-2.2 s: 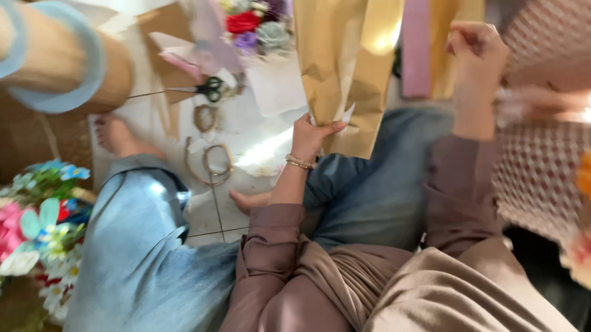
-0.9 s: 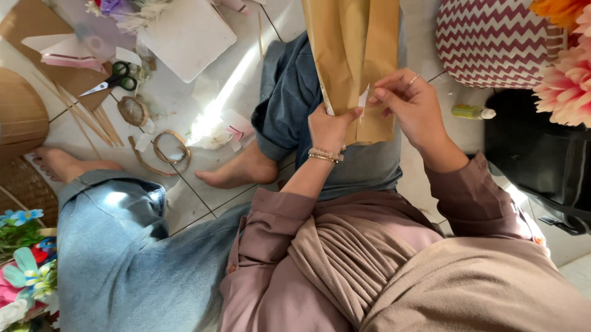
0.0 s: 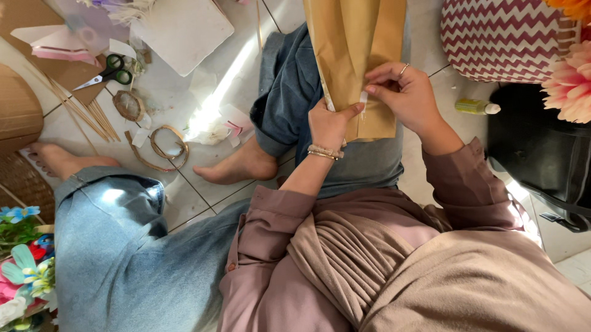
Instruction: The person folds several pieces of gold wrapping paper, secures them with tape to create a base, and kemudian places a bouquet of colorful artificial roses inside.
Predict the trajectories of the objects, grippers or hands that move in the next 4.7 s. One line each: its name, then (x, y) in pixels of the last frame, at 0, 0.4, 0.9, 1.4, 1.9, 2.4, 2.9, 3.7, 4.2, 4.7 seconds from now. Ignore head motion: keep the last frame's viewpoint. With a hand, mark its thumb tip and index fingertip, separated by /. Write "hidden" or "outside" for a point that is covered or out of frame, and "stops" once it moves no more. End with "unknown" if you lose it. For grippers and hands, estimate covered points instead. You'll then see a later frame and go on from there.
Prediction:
folded gold wrapping paper: (356, 60) (358, 61) (357, 60) (357, 58) (357, 58) (357, 58) (357, 52) outside (14, 84) outside
bouquet of artificial roses: (140, 9) (140, 9) (140, 9) (140, 9) (140, 9) (140, 9) (140, 9) (140, 9) outside outside
left hand: (364, 110)/(347, 100) (364, 112)/(348, 103) (364, 112)/(348, 101) (364, 111)/(347, 102) (363, 111)/(347, 103) (365, 110)/(348, 105) (364, 111)/(346, 103) (105, 94)/(88, 98) (111, 94)/(104, 110) (163, 52)/(155, 39)
right hand: (367, 95)/(368, 84) (365, 86)/(370, 71) (363, 83)/(367, 72) (362, 88)/(363, 74) (360, 87)/(373, 69) (369, 75)/(356, 73) (378, 72)/(411, 40) (173, 29)/(188, 11) (205, 20)/outside (263, 38)/outside

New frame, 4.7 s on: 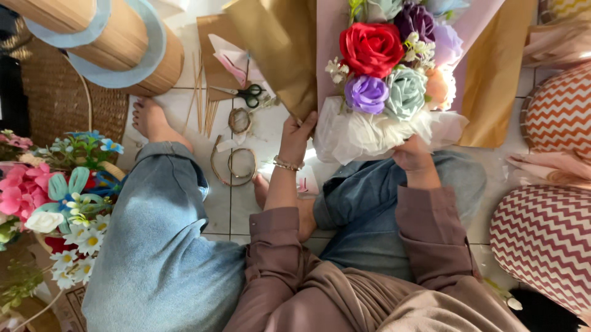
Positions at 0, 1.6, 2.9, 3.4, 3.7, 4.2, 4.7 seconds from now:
folded gold wrapping paper: (280, 46) (256, 82) (385, 70) (381, 60) (385, 68) (401, 83) (384, 88)
bouquet of artificial roses: (399, 69) (380, 91) (485, 122) (487, 138) (485, 153) (477, 172) (482, 186)
left hand: (318, 114)/(317, 104) (322, 120)/(324, 109) (395, 190)/(370, 118) (400, 185)/(378, 135) (391, 174)/(389, 134) (406, 178)/(407, 158) (388, 164)/(389, 136)
right hand: (385, 148)/(391, 118) (393, 165)/(396, 126) (445, 201)/(496, 167) (445, 213)/(485, 180) (491, 223)/(499, 233) (474, 229)/(481, 233) (476, 266)/(469, 247)

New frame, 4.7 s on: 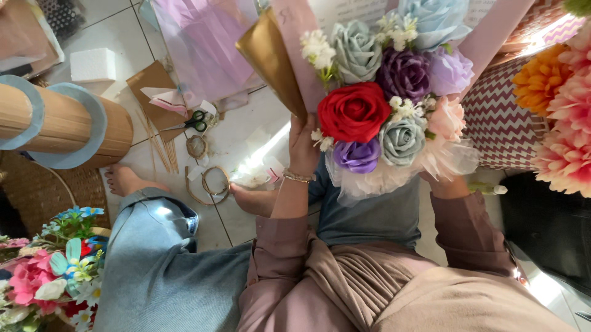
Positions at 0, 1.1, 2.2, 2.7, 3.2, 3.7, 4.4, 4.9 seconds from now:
folded gold wrapping paper: (272, 63) (240, 61) (377, 119) (402, 139) (392, 137) (391, 139) (381, 140) (374, 143)
bouquet of artificial roses: (390, 101) (360, 75) (258, 93) stops
left hand: (310, 121)/(300, 99) (282, 119)/(269, 109) (356, 148)/(334, 121) (385, 165)/(385, 145) (376, 154)/(378, 137) (381, 158)/(394, 152) (374, 152)/(374, 162) (369, 162)/(370, 168)
right hand: (434, 173)/(417, 159) (378, 149)/(371, 119) (426, 133)/(427, 122) (395, 165)/(395, 156) (393, 165)/(390, 151) (394, 168)/(397, 166) (385, 172)/(381, 167) (380, 177)/(381, 169)

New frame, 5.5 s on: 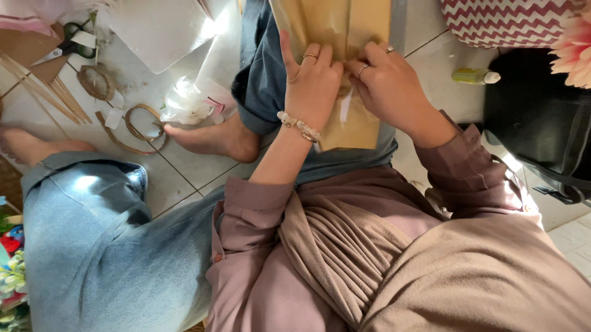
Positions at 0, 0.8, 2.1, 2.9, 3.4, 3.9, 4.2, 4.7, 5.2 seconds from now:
folded gold wrapping paper: (340, 41) (361, 51) (364, 56) (376, 57) (373, 59) (373, 62) (359, 59) (351, 62) (355, 64)
left hand: (333, 75)/(334, 83) (343, 71)/(343, 81) (341, 68)/(346, 72) (372, 98)/(358, 91) (366, 103)/(356, 102) (353, 100)/(347, 97) (354, 76)/(349, 76) (333, 74)/(303, 63) (333, 81)/(319, 91)
right hand: (355, 80)/(352, 73) (362, 81)/(369, 82) (361, 86)/(364, 107) (377, 82)/(384, 83) (368, 93)/(369, 96) (380, 112)/(378, 116) (421, 88)/(433, 66) (354, 98)/(379, 56) (357, 106)/(416, 54)

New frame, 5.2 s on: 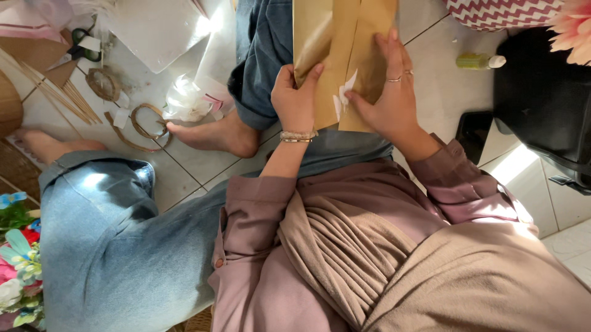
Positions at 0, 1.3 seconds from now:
folded gold wrapping paper: (342, 53) (354, 44)
left hand: (321, 72)/(308, 83) (309, 2)/(302, 4)
right hand: (346, 96)/(400, 39) (337, 109)/(362, 74)

